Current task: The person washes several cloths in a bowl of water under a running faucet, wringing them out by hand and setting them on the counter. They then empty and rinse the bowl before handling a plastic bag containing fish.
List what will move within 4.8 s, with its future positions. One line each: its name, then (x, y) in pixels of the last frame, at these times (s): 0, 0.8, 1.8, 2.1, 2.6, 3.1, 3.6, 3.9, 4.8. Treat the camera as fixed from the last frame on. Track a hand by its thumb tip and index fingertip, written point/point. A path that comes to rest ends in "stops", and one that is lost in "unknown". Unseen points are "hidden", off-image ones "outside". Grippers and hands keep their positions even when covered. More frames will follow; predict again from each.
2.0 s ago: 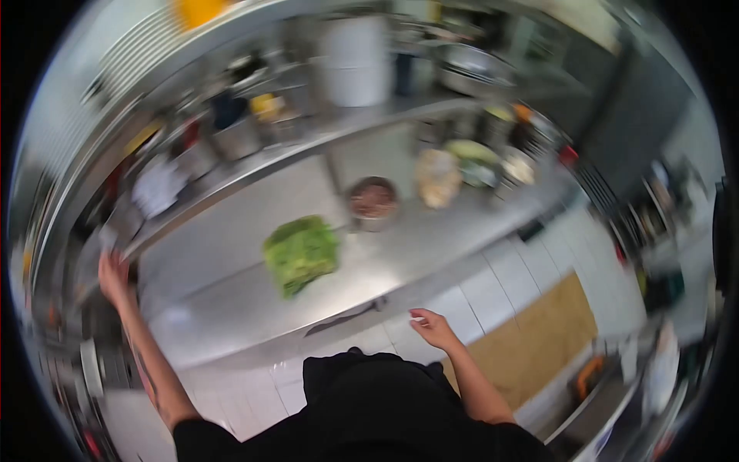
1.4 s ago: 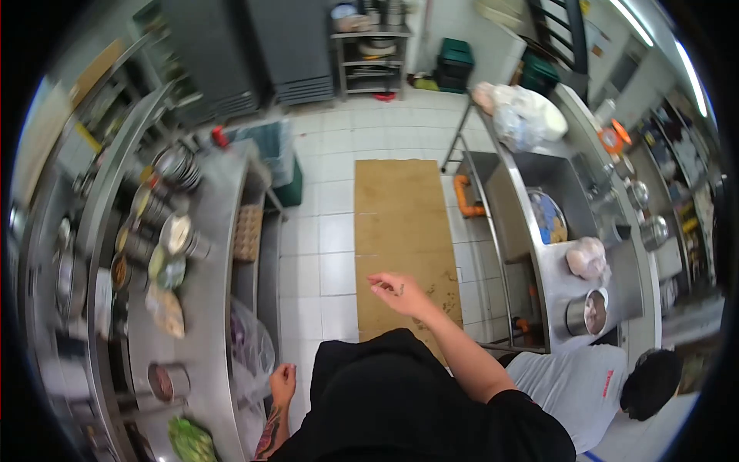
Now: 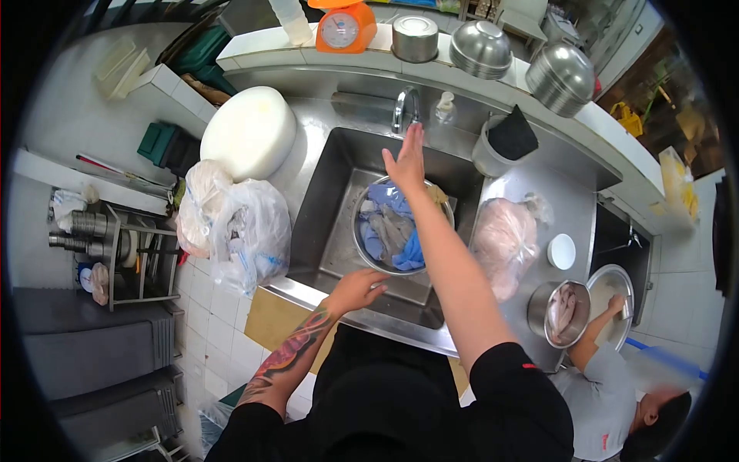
bright blue cloth: (408, 252) (408, 252) (413, 214) (429, 170) (434, 105) (401, 219) (401, 218) (392, 204) (396, 139)
left hand: (385, 286)/(387, 275) (379, 217)/(380, 210) (381, 241)/(384, 234) (384, 243)/(384, 240) (378, 126)/(396, 121) (381, 222)/(388, 215) (388, 240)/(384, 237) (385, 193)/(381, 197) (372, 158)/(379, 156)
right hand: (387, 145)/(406, 124) (401, 185)/(391, 203) (432, 232)/(427, 222) (465, 182)/(463, 177) (477, 117)/(473, 92) (425, 201)/(429, 211) (414, 240)/(423, 221) (393, 231)/(395, 202) (414, 125)/(407, 107)

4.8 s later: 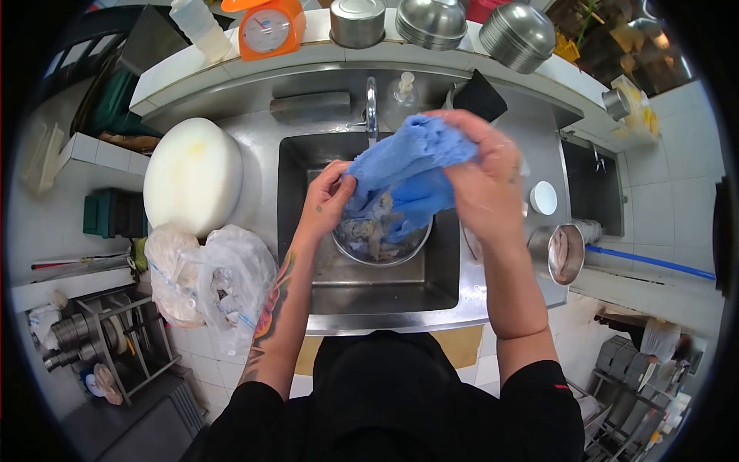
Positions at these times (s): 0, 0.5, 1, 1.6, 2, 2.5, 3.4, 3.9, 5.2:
bright blue cloth: (409, 165) (376, 194) (358, 205) (445, 198) (390, 214) (365, 211) (399, 230) (402, 214) (500, 292)
left hand: (357, 176)/(361, 169) (345, 230)/(347, 218) (369, 241)/(354, 214) (382, 205)/(382, 177) (387, 215)/(392, 191) (307, 197)/(309, 177) (405, 246)/(389, 207) (365, 170)/(384, 185) (374, 250)/(374, 244)
right hand: (435, 150)/(420, 127) (389, 183)/(385, 179) (380, 195)/(380, 192) (505, 184)/(501, 180) (377, 232)/(390, 196) (382, 203)/(391, 182) (413, 196)/(389, 189) (379, 222)/(388, 204) (523, 291)/(537, 283)

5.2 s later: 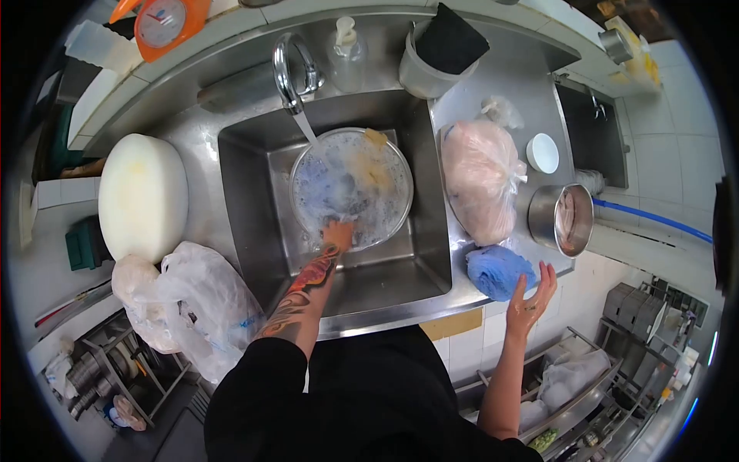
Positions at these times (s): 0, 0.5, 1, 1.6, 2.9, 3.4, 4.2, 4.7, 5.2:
yellow cloth: (373, 167) (373, 167) (373, 167) (373, 167) (370, 169) (362, 193) (352, 202) (345, 208) (355, 203)
pale blue cloth: hidden hidden hidden (329, 183) (333, 167) (319, 178) (341, 165) (348, 179) (351, 177)
gray cloth: (343, 214) (368, 230) (325, 206) (312, 210) (352, 221) (352, 221) (352, 221) hidden hidden
left hand: (352, 230)/(350, 223) (355, 244)/(349, 238) (306, 218)/(316, 192) (333, 242)/(334, 232) (329, 179)/(331, 169) (315, 198)/(308, 195) (301, 209)/(291, 190) (354, 202)/(323, 162) (349, 204)/(347, 169)
right hand: (528, 273)/(543, 263) (360, 230)/(347, 209) (392, 187)/(386, 191) (371, 169)/(370, 153) (371, 179)/(368, 174) (368, 185)/(362, 181) (343, 177)/(335, 163) (331, 183)/(337, 185) (344, 222)/(355, 180)

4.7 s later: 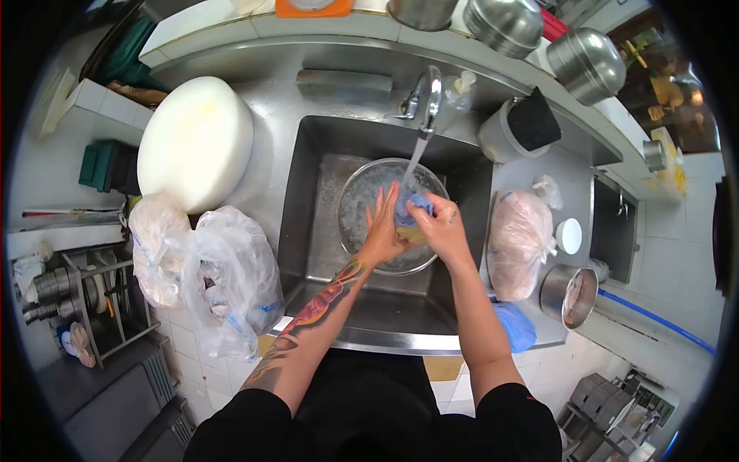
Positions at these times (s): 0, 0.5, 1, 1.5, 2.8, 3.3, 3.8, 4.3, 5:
yellow cloth: (410, 232) (409, 230) (378, 228) (402, 246) hidden (527, 309) stops
pale blue cloth: (413, 208) (414, 208) (407, 212) (408, 227) hidden (556, 304) (531, 305) stops
pale blue cloth: hidden hidden (411, 203) (411, 203) (411, 203) (411, 203) (396, 213) (375, 236) (363, 232)
left hand: (411, 230)/(398, 185) (414, 230)/(424, 199) (350, 212)/(379, 206) (428, 238)/(407, 216) (390, 278)/(381, 269) (438, 255)/(433, 251) (402, 236)/(398, 231) (380, 243)/(379, 236) (383, 254)/(383, 238)
right hand: (411, 206)/(413, 210) (390, 245)/(410, 211) (390, 230)/(402, 206) (421, 216)/(410, 209) (345, 281)/(341, 276) (534, 315)/(553, 303) (433, 241)/(437, 229) (452, 214)/(452, 212) (450, 186)/(450, 187)

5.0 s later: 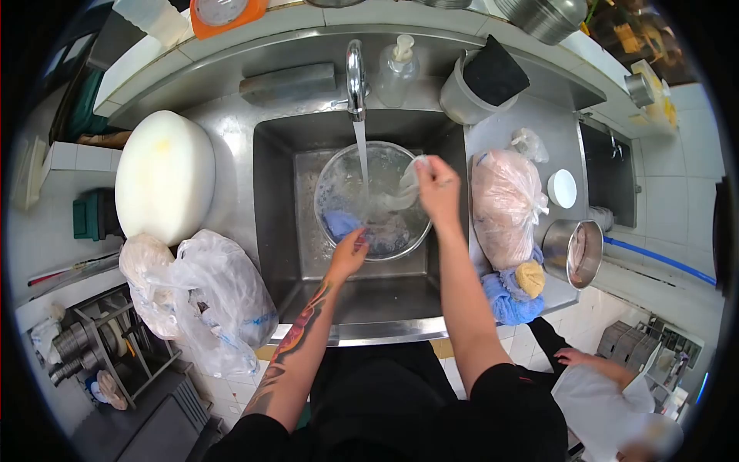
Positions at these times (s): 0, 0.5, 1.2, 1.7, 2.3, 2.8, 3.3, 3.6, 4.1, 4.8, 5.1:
white cloth: (406, 185) (400, 202) (393, 218) (363, 226) (381, 221) (377, 247) (383, 256) (514, 319) (519, 281) stops
pale blue cloth: (343, 224) (342, 204) stops
gray cloth: hidden hidden hidden hidden hidden hidden hidden hidden (397, 228) (374, 221) (388, 213)
clear plastic bag of pink meat: (507, 206) (507, 206) (507, 206) (507, 206) (507, 206) (507, 206) (507, 206) (510, 195) (509, 174) stops
left hand: (368, 243)/(364, 226) (399, 225)/(377, 187) (404, 236)/(402, 210) (327, 211)/(357, 197) (367, 204)/(372, 207) (402, 204)/(393, 206) (414, 250)/(409, 244) (502, 262)/(532, 257) (522, 220)/(544, 203) (355, 244)/(356, 231) (361, 233)/(360, 227)
right hand: (416, 161)/(417, 162) (404, 187)/(406, 188) (379, 235)/(384, 202) (366, 244)/(370, 210) (405, 192)/(402, 190) (362, 240)/(378, 248) (378, 285)/(382, 282) (507, 310)/(516, 312) (494, 301)/(507, 272) (393, 224)/(393, 221) (405, 207)/(409, 212)

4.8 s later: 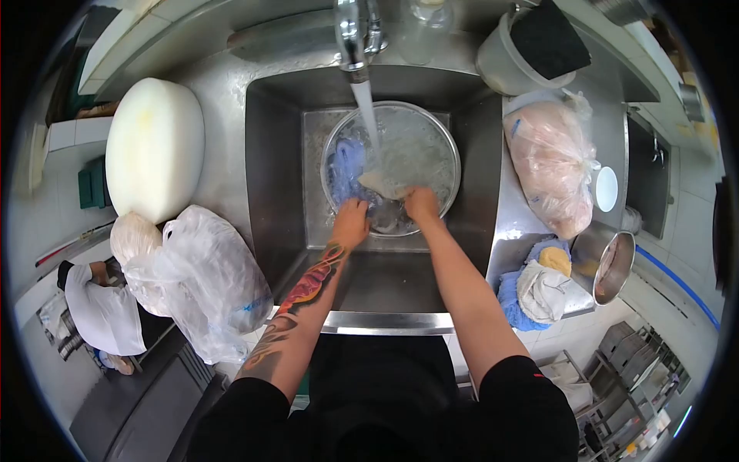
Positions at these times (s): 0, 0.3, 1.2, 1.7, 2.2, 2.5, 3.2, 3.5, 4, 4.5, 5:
pale blue cloth: (348, 169) (348, 169) (348, 169) (357, 163) (363, 182) (400, 217) (377, 200) (426, 222) (398, 197) (362, 201) (395, 227)
gray cloth: (387, 194) (402, 195) (409, 208) (392, 201) (409, 200) (399, 243) (378, 219) (427, 217) (394, 227) (368, 234) (403, 216)
left hand: (364, 217)/(366, 202) (371, 207)/(371, 200) (406, 230)/(408, 221) (364, 185)/(368, 178) (371, 198)/(367, 193) (394, 232)/(396, 218) (375, 220)/(354, 179) (407, 219)/(404, 169) (402, 227)/(415, 176) (309, 191)/(360, 173) (426, 260)/(384, 214)
right hand: (410, 197)/(409, 194) (423, 191)/(428, 197) (422, 207)/(413, 191) (412, 186)/(424, 190) (398, 198)/(413, 200) (373, 247)/(401, 223) (376, 194)/(385, 193) (450, 234)/(455, 248) (367, 223)/(399, 172) (371, 220)/(390, 176) (415, 187)/(388, 178)

